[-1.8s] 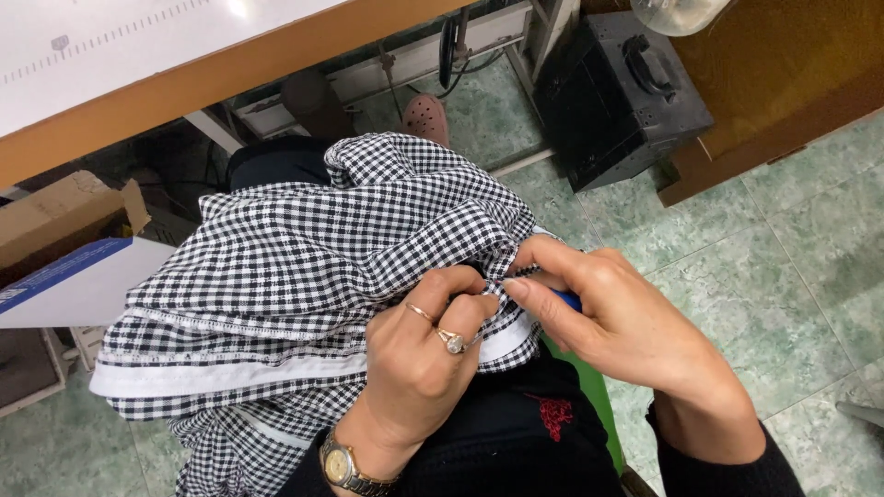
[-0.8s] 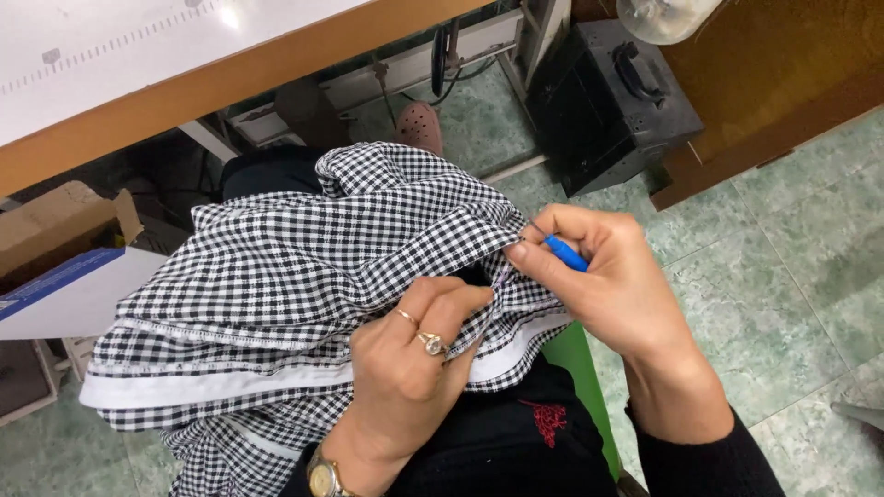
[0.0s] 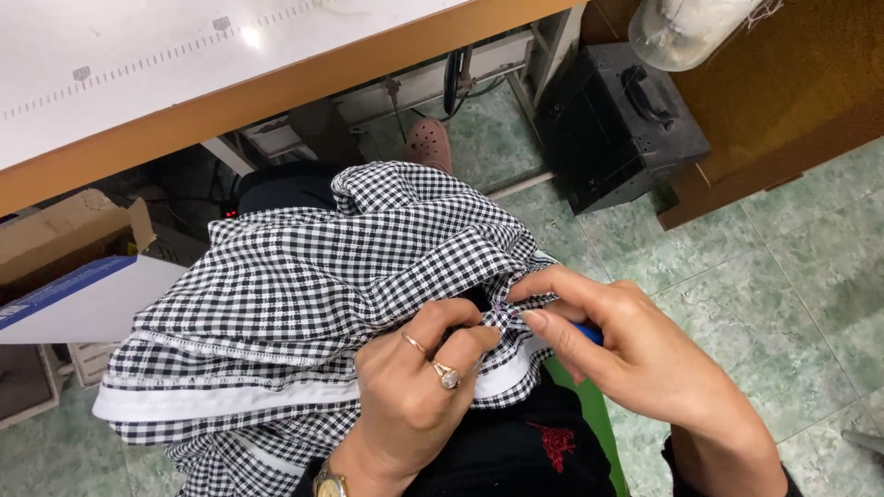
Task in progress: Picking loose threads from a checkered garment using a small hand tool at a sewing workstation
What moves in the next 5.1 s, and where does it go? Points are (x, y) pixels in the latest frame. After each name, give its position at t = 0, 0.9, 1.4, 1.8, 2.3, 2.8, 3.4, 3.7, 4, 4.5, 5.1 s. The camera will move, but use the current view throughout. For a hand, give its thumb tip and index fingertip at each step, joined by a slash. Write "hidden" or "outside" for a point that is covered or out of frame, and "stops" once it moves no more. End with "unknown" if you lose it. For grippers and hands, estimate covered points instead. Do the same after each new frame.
black and white checkered garment: (340, 308) (331, 314) (323, 316) (313, 324) (292, 357) (290, 378) (260, 393) (278, 364) (267, 344) (259, 348) (255, 354)
blue-handled seam ripper: (588, 331) (542, 300) (568, 294) (524, 336) (511, 328) (488, 432) (499, 415) (466, 413) (443, 411) (428, 420) (419, 421)
left hand: (474, 319)/(488, 335) (488, 349)/(494, 351) (440, 363)/(475, 330) (99, 338)/(137, 289) (165, 324)/(182, 310) (165, 370)/(200, 366) (232, 434)/(218, 387) (298, 382)/(285, 343) (305, 382)/(303, 355) (308, 402)/(308, 362) (307, 405)/(305, 372)
right hand: (526, 320)/(514, 314) (486, 299)/(517, 319) (509, 278)/(530, 312) (440, 340)/(457, 369) (446, 356)/(440, 309) (443, 427)/(438, 424) (425, 398)/(398, 402) (378, 373)/(353, 374) (371, 389)/(362, 377) (360, 404)/(358, 387) (353, 401)/(353, 393)

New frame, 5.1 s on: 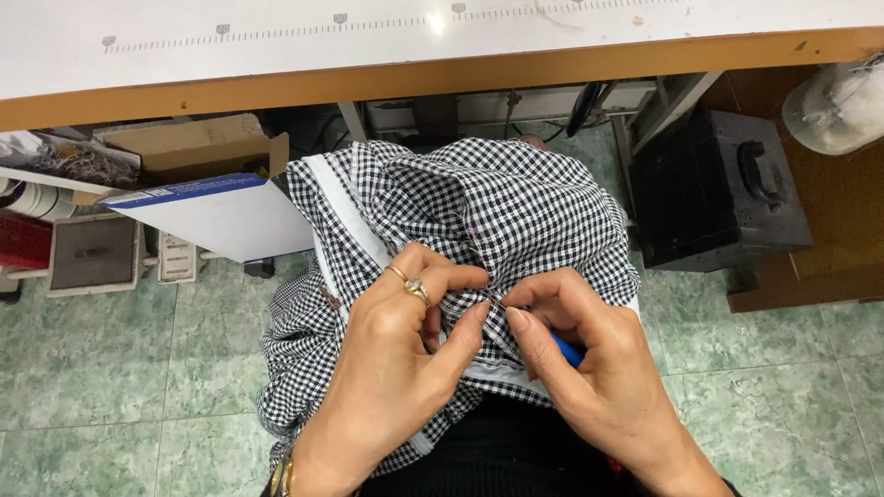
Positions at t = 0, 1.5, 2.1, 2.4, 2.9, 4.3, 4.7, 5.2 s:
blue-handled seam ripper: (566, 351) (563, 347) (564, 330) (565, 321) (566, 308) (586, 352) (566, 321) (625, 277)
left hand: (484, 306)/(486, 281) (481, 299)/(473, 290) (491, 309)/(489, 295) (502, 319)/(505, 307) (500, 320)/(505, 285) (508, 314)/(503, 296) (519, 331)/(520, 328) (530, 314)/(533, 308)
right hand: (512, 319)/(510, 314) (508, 311)/(507, 305) (503, 293)/(477, 287) (521, 270)/(505, 285) (506, 303)/(516, 305) (531, 329)/(522, 309) (513, 302)/(535, 313) (573, 256)/(588, 278)

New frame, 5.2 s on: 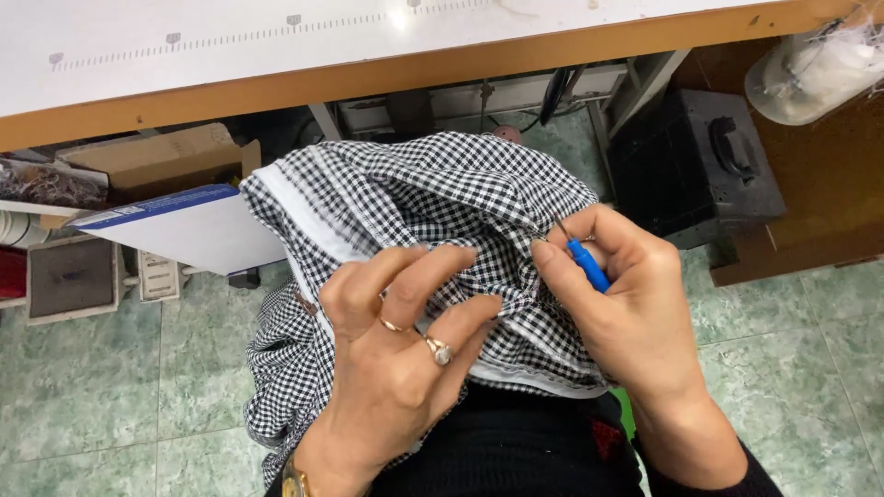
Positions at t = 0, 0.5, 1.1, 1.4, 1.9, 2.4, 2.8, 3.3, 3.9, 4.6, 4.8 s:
black and white checkered garment: (421, 242) (422, 255) (421, 254) (420, 253) (418, 254) (417, 255) (418, 256) stops
blue-handled seam ripper: (587, 264) (568, 278) (593, 341) (588, 344) (583, 344) (583, 347) (582, 346) (575, 344) (580, 306) (586, 265) (589, 266)
left hand: (493, 308)/(494, 302) (495, 300)/(479, 320) (478, 300)/(490, 318) (482, 303)/(495, 319) (484, 304)/(494, 318) (482, 303)/(494, 317) (482, 303)/(493, 317) (486, 305)/(496, 315) (494, 327)/(505, 323) (489, 309)/(495, 329) (495, 310)/(501, 305)
right hand: (535, 246)/(551, 267) (528, 259)/(543, 282) (538, 317)/(508, 279) (532, 318)/(510, 282) (530, 317)/(511, 283) (530, 320)/(510, 284) (529, 320)/(511, 282) (524, 317)/(510, 284) (510, 287)/(509, 305) (527, 261)/(558, 284) (534, 257)/(563, 279)

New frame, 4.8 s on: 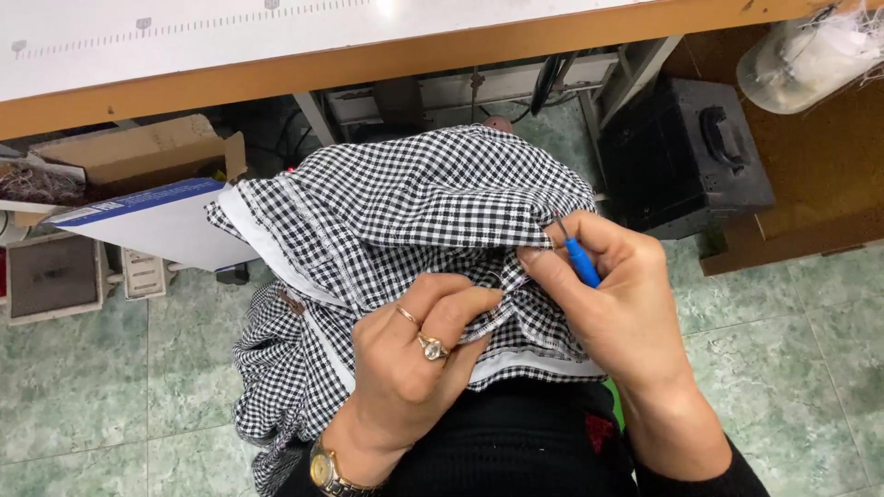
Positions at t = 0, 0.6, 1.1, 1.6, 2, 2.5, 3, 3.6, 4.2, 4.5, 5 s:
blue-handled seam ripper: (580, 261) hidden hidden (586, 338) (576, 334) (575, 304) (575, 276) (599, 267) (607, 317) (611, 345) (604, 343)
left hand: (483, 308)/(489, 303) (470, 301)/(493, 321) (482, 307)/(494, 323) (489, 313)/(496, 321) (489, 329)/(501, 322) (501, 332)/(514, 332) (507, 327)/(508, 333) (494, 299)/(507, 320) (497, 308)/(504, 322) stops
right hand: (524, 252)/(553, 274) (553, 314)/(516, 288) (538, 313)/(505, 279) (531, 314)/(503, 285) (515, 307)/(502, 294) (521, 258)/(526, 295) (518, 265)/(549, 289) (548, 252)/(562, 273) (558, 313)/(523, 283) (550, 319)/(522, 287) (542, 317)/(517, 291)

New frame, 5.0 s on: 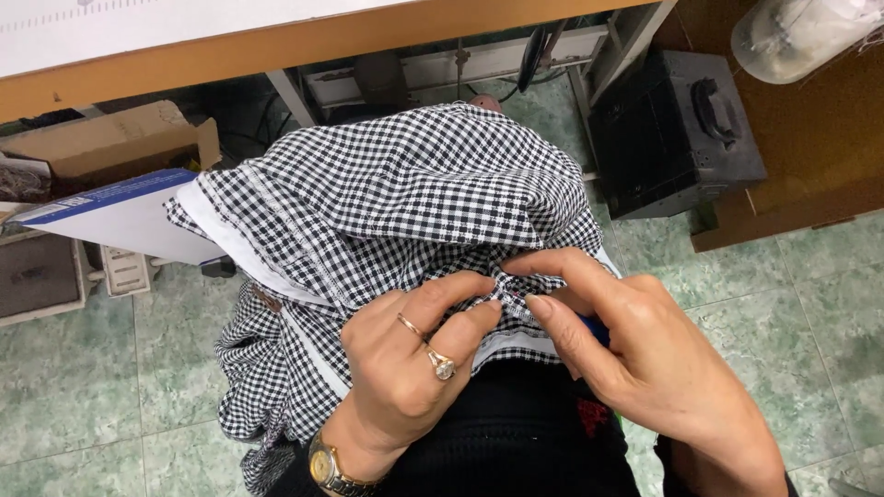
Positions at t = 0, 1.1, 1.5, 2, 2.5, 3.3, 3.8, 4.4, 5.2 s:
black and white checkered garment: (376, 254) (378, 253) (381, 251) (385, 248) (406, 240) (392, 249) (390, 245) (384, 243) (383, 252)
blue-handled seam ripper: (597, 330) (585, 287) (581, 274) (613, 250) (617, 260) (608, 261) (615, 293) (625, 339) (589, 333)
left hand: (479, 300)/(487, 312) (497, 328)/(513, 323) (493, 316)/(502, 323) (535, 338)/(518, 318) (423, 282)/(412, 302) (516, 290)/(528, 307) (513, 291)/(524, 304) (515, 298)/(523, 309) (513, 319)/(530, 316)
right hand: (532, 305)/(506, 278) (503, 263)/(523, 292) (516, 263)/(551, 289) (557, 238)/(583, 267) (569, 240)/(581, 272) (558, 245)/(574, 266) (580, 308)/(538, 275) (564, 310)/(534, 278) (532, 290)/(534, 300)

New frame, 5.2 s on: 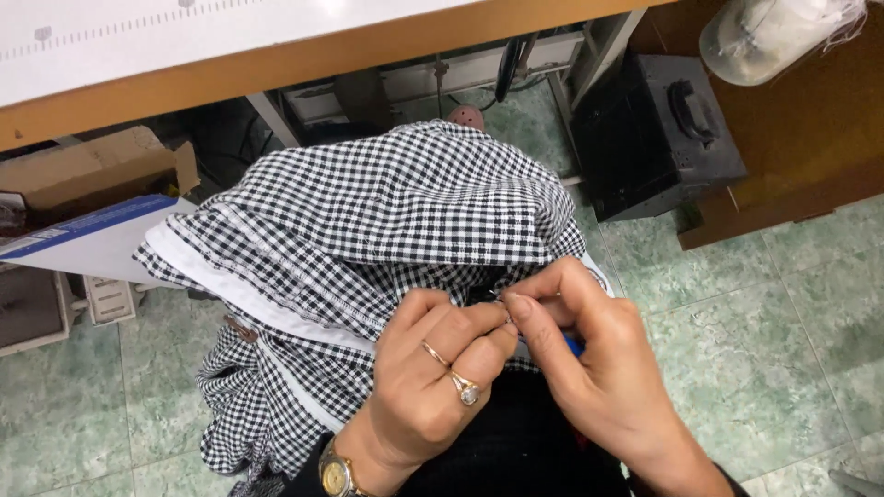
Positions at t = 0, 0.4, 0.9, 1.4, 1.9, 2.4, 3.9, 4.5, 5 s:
blue-handled seam ripper: (572, 344) (631, 283) (608, 263) (595, 279) (574, 260) (601, 270) (577, 349) (584, 350) (585, 350)
left hand: (494, 336)/(511, 330) (479, 310)/(489, 334) (474, 334)/(482, 355) (472, 334)/(493, 340) (517, 335)/(497, 310) (487, 309)/(475, 302) (476, 307)/(478, 287) stops
right hand: (514, 303)/(517, 313) (571, 262)/(572, 269) (546, 256)/(596, 290) (552, 258)/(559, 310) (542, 254)/(533, 281) (567, 253)/(554, 268) (518, 317)/(487, 283) stops

